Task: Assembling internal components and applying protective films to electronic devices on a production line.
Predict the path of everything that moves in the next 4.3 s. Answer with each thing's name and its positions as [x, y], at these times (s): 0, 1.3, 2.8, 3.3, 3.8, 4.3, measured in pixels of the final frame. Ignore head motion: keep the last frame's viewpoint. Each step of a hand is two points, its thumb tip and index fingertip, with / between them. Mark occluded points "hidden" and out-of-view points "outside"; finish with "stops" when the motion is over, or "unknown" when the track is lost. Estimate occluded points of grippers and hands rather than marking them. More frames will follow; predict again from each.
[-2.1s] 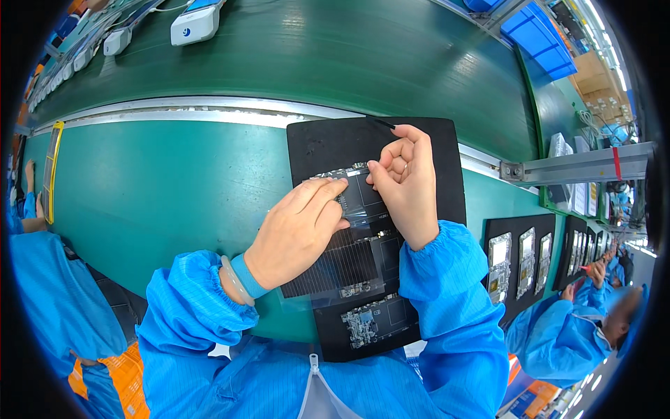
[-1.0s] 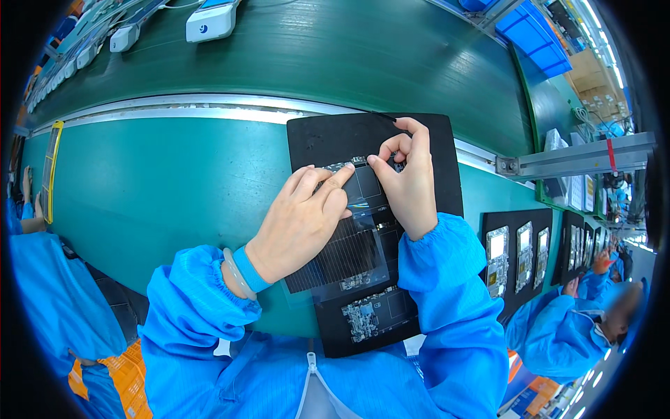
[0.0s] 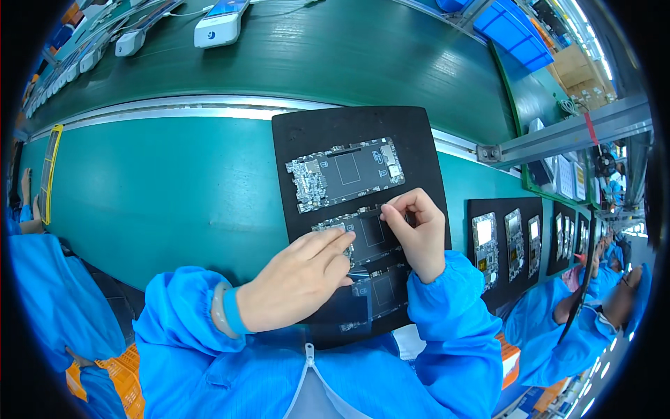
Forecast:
clear sheet of black adhesive strips: [337, 304] [341, 303] [341, 331] [349, 353] [348, 343] [350, 339]
thin black adhesive strip: hidden hidden hidden [399, 285] [375, 277] [377, 276]
left hand: [348, 286]/[338, 270] [350, 266]/[342, 260] [356, 301]/[345, 289] [353, 351]/[344, 339] [352, 330]/[346, 319] [352, 324]/[349, 311]
right hand: [386, 210]/[394, 213] [380, 211]/[391, 213] [367, 302]/[369, 288] [418, 280]/[421, 279] [391, 271]/[400, 272] [391, 271]/[400, 273]

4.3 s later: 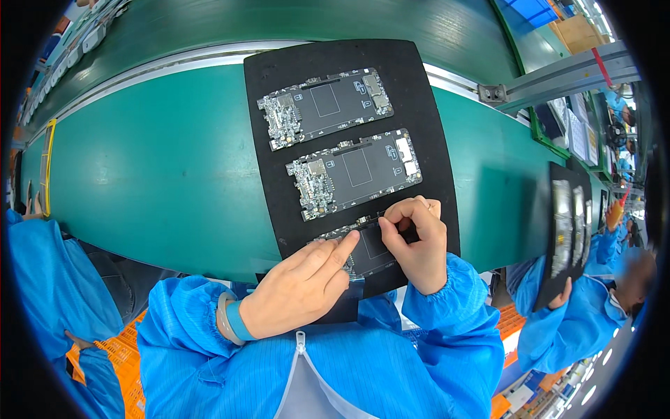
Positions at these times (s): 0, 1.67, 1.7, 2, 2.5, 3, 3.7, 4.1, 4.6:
black foam tray: [350, 157] [350, 157] [350, 157] [350, 157] [350, 157] [350, 157] [350, 157] [350, 157] [363, 161]
circuit board: [325, 107] [325, 107] [325, 107] [325, 107] [335, 72] [345, 74] stops
circuit board: [354, 173] [354, 173] [354, 173] [354, 173] [354, 173] [353, 133] [346, 124] [362, 138] [533, 194]
circuit board: [364, 247] [364, 247] [364, 247] [364, 247] [364, 247] [364, 247] [377, 236] [551, 201] [551, 201]
clear sheet of black adhesive strips: [337, 304] [338, 305] [337, 305] [297, 280] [203, 215] [175, 162] [202, 159] [230, 178] [177, 114]
left hand: [341, 286]/[336, 270] [341, 289]/[332, 277] [339, 290]/[331, 278] [274, 249]/[271, 249] [169, 171]/[186, 171] [186, 115]/[209, 119] [217, 131]/[246, 144] [242, 125]/[266, 157] [191, 59]/[208, 70]
right hand: [384, 223]/[394, 224] [415, 202]/[412, 184] [412, 200]/[408, 183] [370, 135]/[362, 101] [375, 103]/[374, 83] [411, 180]/[407, 175] [402, 262]/[405, 242] [386, 177]/[401, 104] [387, 324]/[375, 313]

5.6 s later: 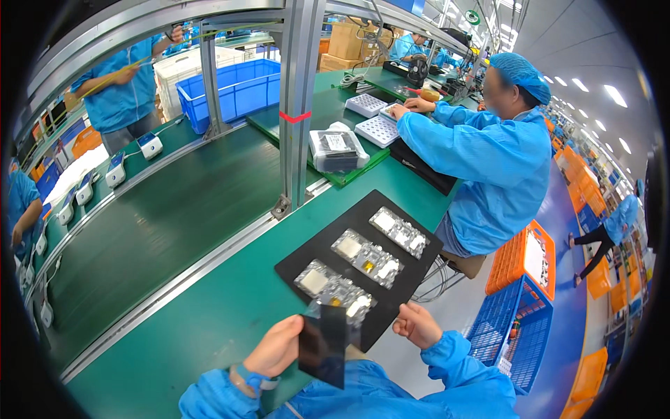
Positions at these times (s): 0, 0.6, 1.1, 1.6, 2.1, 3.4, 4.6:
black foam tray: [361, 267] [380, 221] stops
clear sheet of black adhesive strips: [323, 344] [284, 357] [172, 318] [200, 342] [227, 341] [217, 348] [213, 313]
left hand: [302, 317]/[318, 321] [278, 332]/[293, 338] [199, 338]/[205, 343] [188, 339]/[201, 340] [207, 342]/[210, 337] [197, 338]/[203, 331] [194, 334]/[196, 319]
right hand: [409, 305]/[399, 308] [396, 285]/[401, 273] [218, 293]/[217, 288] [208, 331]/[212, 324] [214, 336]/[212, 333] [212, 355]/[199, 343] [224, 342]/[230, 347]

